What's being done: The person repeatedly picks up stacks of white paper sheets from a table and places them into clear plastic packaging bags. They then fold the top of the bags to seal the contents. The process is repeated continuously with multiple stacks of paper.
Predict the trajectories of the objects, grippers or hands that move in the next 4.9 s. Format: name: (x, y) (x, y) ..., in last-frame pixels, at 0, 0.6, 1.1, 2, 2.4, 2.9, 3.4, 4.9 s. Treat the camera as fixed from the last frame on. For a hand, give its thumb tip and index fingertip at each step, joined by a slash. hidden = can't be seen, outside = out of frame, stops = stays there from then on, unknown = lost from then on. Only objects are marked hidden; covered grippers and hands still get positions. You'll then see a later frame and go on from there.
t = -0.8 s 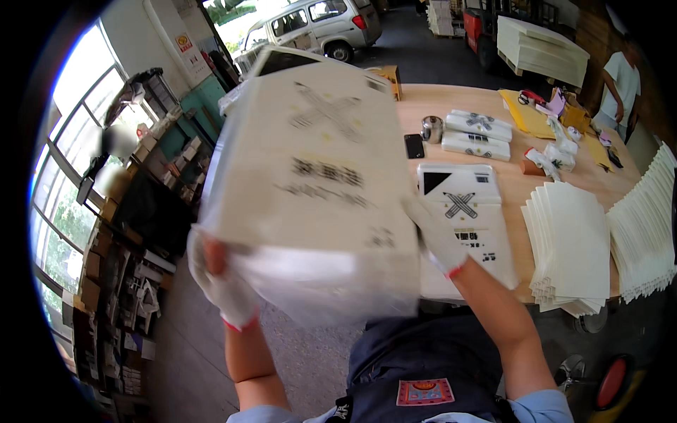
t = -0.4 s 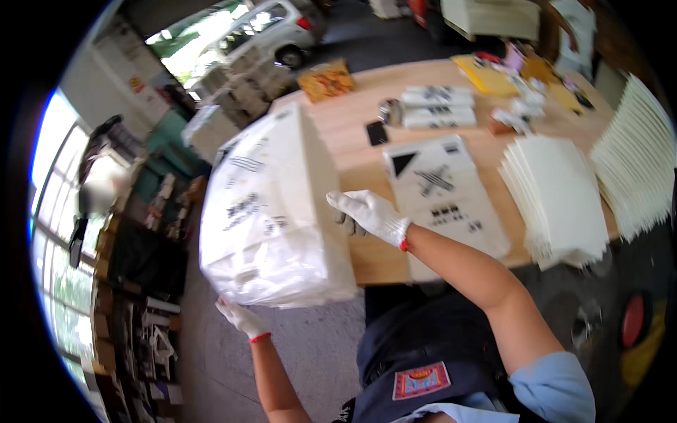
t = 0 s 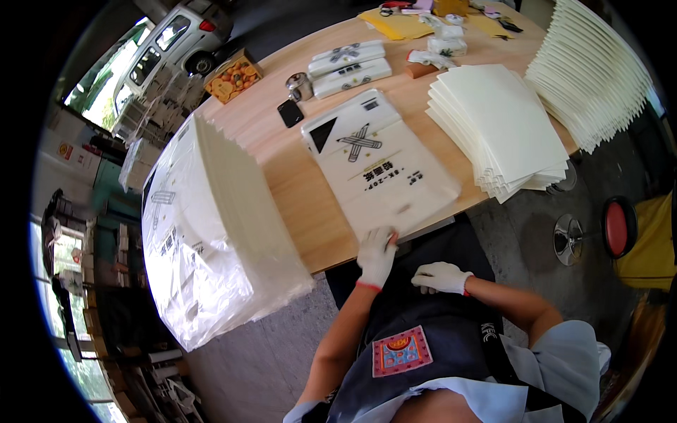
clear printed plastic bag: (379, 166) (381, 163) (397, 175) (399, 169) (401, 176) (397, 185) (369, 193) (393, 217)
bundle of white paper sheets: (506, 122) (506, 122) (506, 122) (501, 121) (494, 135) (466, 177) (434, 222) (395, 218)
left hand: (393, 238)/(389, 234) (396, 207)/(392, 207) (356, 160)/(357, 148) (431, 207)/(433, 201) (465, 180)/(467, 177) (463, 240)/(461, 194) (425, 241)/(424, 196) (380, 297)/(371, 300)
right hand: (413, 281)/(418, 284) (413, 234)/(412, 242) (416, 193)/(418, 197) (468, 203)/(473, 189) (486, 205)/(490, 196) (476, 211)/(474, 202) (464, 235)/(470, 226) (462, 272)/(471, 273)

